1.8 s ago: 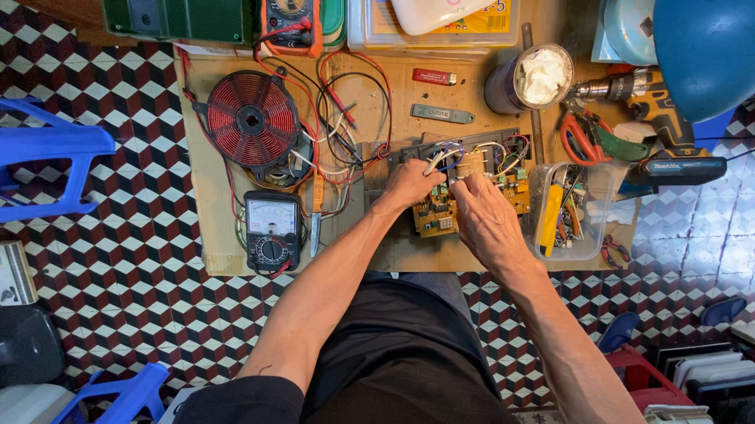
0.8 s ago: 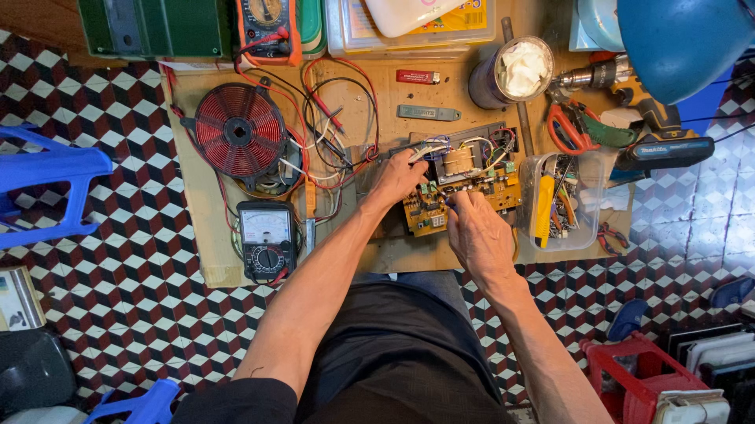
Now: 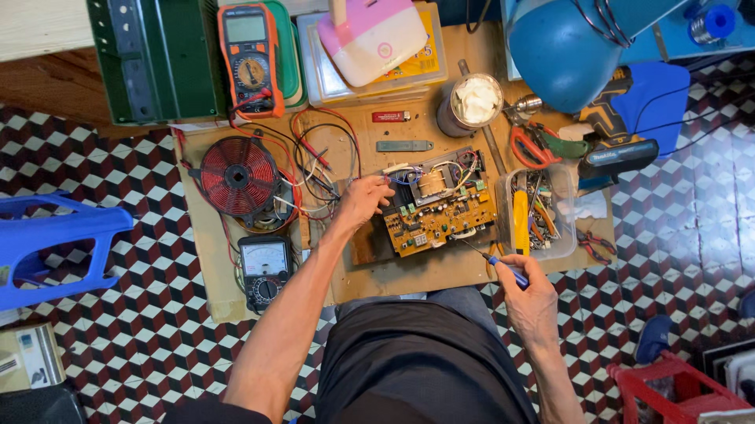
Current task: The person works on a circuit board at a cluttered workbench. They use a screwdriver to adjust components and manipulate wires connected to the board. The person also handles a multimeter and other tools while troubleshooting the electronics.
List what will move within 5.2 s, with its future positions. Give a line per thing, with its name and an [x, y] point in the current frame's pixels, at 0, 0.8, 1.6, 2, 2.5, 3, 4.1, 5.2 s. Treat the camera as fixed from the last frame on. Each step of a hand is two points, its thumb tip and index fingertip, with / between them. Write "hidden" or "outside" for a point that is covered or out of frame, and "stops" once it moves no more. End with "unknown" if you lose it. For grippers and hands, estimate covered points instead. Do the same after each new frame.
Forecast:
blue-handled screwdriver: [507, 270] [516, 210] [514, 209] [520, 198] [496, 177] [495, 172] [498, 181] [491, 177]
left hand: [386, 186]/[389, 182] [405, 198]/[397, 189] [388, 135]/[391, 141] [406, 175]/[393, 159] [410, 206]/[405, 178] [407, 205]/[400, 180] [391, 196]/[400, 178] [443, 193]/[432, 177]
right hand: [500, 265]/[502, 261] [510, 211]/[509, 207] [508, 207]/[507, 203] [512, 200]/[517, 195] [490, 179]/[489, 170] [488, 173]/[483, 167] [491, 184]/[486, 178] [490, 177]/[481, 173]

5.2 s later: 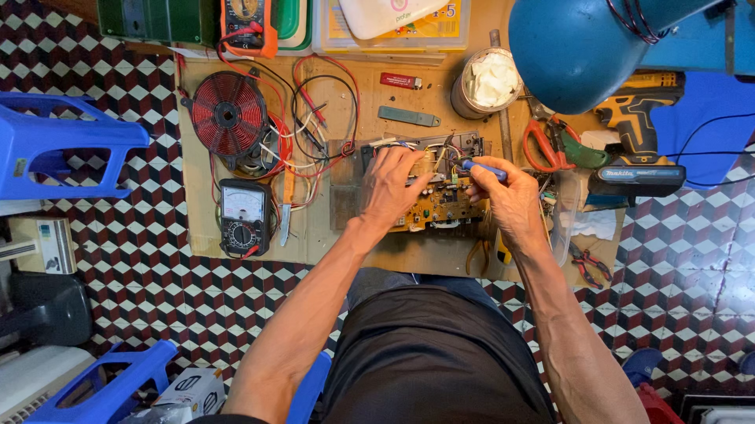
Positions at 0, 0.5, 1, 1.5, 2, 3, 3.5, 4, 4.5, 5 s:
blue-handled screwdriver: [481, 170] [507, 188] [502, 176] [500, 176] [504, 180] [474, 182] [468, 181] [457, 178] [464, 181] [473, 190]
left hand: [426, 177]/[417, 157] [428, 162]/[426, 146] [448, 142]/[460, 125] [446, 126]/[450, 111] [430, 134]/[433, 107] [452, 176]/[448, 172] [453, 176]/[452, 175] stops
right hand: [478, 170]/[472, 162] [499, 186]/[498, 182] [494, 172]/[496, 167] [495, 171]/[499, 168] [497, 175]/[498, 173] [467, 182]/[478, 175] [458, 177]/[471, 179] [456, 188]/[462, 182] [462, 187]/[470, 173] [466, 187]/[475, 185]

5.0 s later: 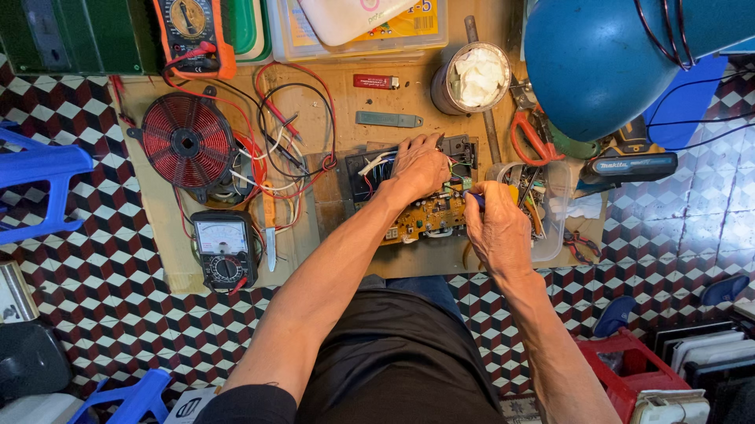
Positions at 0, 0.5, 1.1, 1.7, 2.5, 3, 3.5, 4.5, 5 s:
blue-handled screwdriver: [475, 198] [477, 195] [455, 183] [461, 192] [466, 193] [469, 193] [468, 191] [483, 197] [480, 195]
right hand: [468, 196]/[477, 192] [469, 193]/[479, 191] [452, 189]/[461, 189] [459, 199]/[463, 181] [465, 202]/[470, 195] [466, 200]/[471, 195] [465, 201]/[470, 195] [482, 200]/[486, 190] [479, 199]/[487, 190]

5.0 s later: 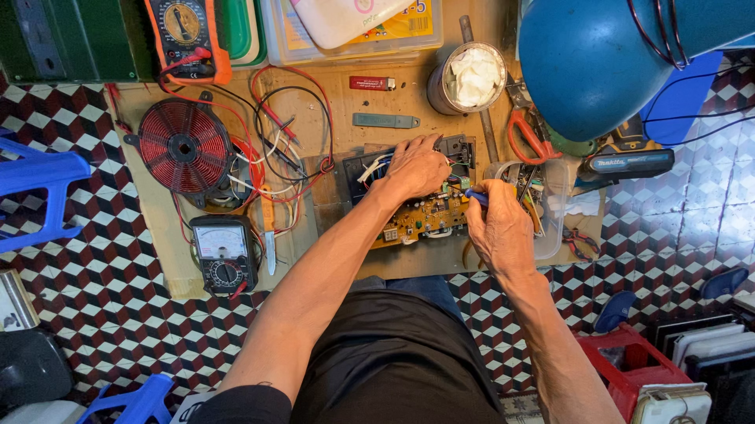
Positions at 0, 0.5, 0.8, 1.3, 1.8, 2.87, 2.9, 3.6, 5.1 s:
blue-handled screwdriver: [475, 196] [469, 189] [464, 189] [486, 200] [504, 202] [515, 210] [516, 213] [550, 263] [580, 197]
yellow circuit board with transformer and wires: [414, 191] [412, 192] [413, 190] [411, 191] [415, 189] [407, 185] [408, 186] [425, 204] [433, 189]
left hand: [444, 170]/[444, 171] [441, 172]/[441, 173] [444, 173]/[443, 171] [439, 163]/[436, 161] [449, 177]/[454, 165] [432, 172]/[446, 163] [432, 173]/[447, 163] [388, 237]/[389, 251] [452, 163]/[450, 169]
right hand: [474, 199]/[482, 190] [463, 193]/[475, 191] [464, 196]/[472, 187] [488, 207]/[492, 197] [496, 198]/[509, 195] [509, 205]/[519, 203] [510, 207]/[521, 205] [568, 266]/[560, 260] [586, 183]/[574, 195]

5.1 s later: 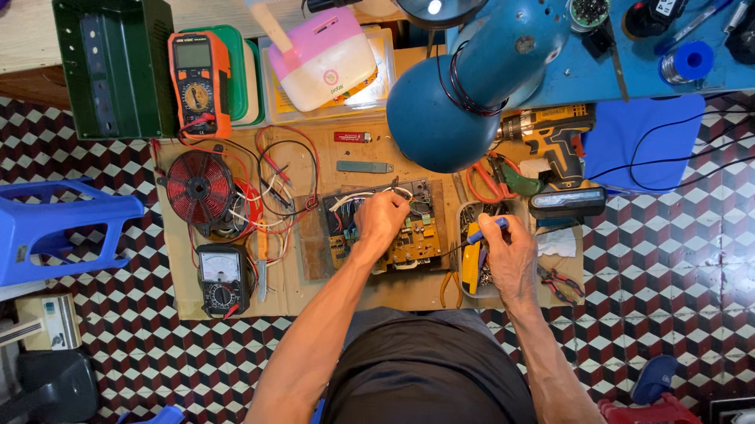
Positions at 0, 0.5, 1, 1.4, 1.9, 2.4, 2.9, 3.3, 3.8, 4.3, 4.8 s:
blue-handled screwdriver: [485, 231] [474, 224] [475, 225] [467, 225] [461, 218] [418, 211] [422, 209] [418, 223] [421, 241] [447, 207] [456, 217]
yellow circuit board with transformer and wires: [387, 228] [379, 225] [379, 227] [375, 228] [376, 229] [375, 232] [369, 230] [367, 231] [368, 231] [372, 229] [382, 227]
left hand: [402, 206]/[402, 212] [381, 182]/[386, 185] [347, 177]/[352, 185] [356, 178]/[363, 181] [400, 201]/[398, 198] [390, 211]/[386, 203] [392, 217]/[389, 210] [396, 220]/[391, 210] [395, 217]/[390, 216] [364, 212]/[361, 200] [393, 185]/[393, 183]
right hand: [485, 218]/[483, 230] [478, 209]/[473, 221] [479, 210]/[473, 221] [470, 210]/[466, 220] [450, 219]/[442, 218] [400, 214]/[403, 214] [403, 202]/[406, 214] [401, 204]/[405, 218] [412, 199]/[414, 207] [434, 184]/[428, 177] [440, 214]/[436, 214]

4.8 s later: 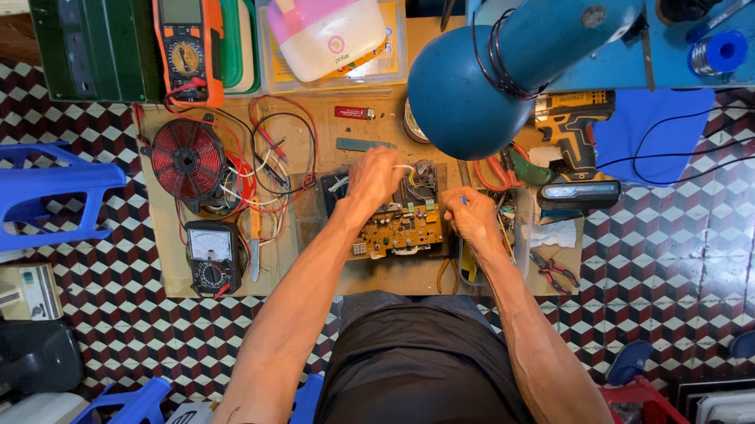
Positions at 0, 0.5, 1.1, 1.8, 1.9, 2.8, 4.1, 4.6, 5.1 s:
blue-handled screwdriver: [464, 203] [463, 210] [476, 282] [422, 310] [421, 313] [420, 268] [425, 205] [428, 209] [435, 221]
yellow circuit board with transformer and wires: [387, 212] [382, 208] [374, 209] [374, 214] [372, 217] [366, 224] [375, 220] stops
left hand: [398, 167]/[397, 165] [370, 154]/[360, 140] [314, 243]/[316, 233] [330, 272]/[315, 229] [331, 273]/[315, 229] [324, 266]/[317, 228] [326, 192]/[335, 193] [326, 187]/[334, 190] [324, 182]/[333, 185]
right hand: [446, 199]/[442, 199] [453, 212]/[451, 204] [481, 268]/[480, 257] [419, 306]/[423, 290] [417, 304]/[418, 289] [398, 257]/[401, 260] [405, 195]/[408, 196] [406, 199]/[409, 199] [413, 211]/[418, 206]

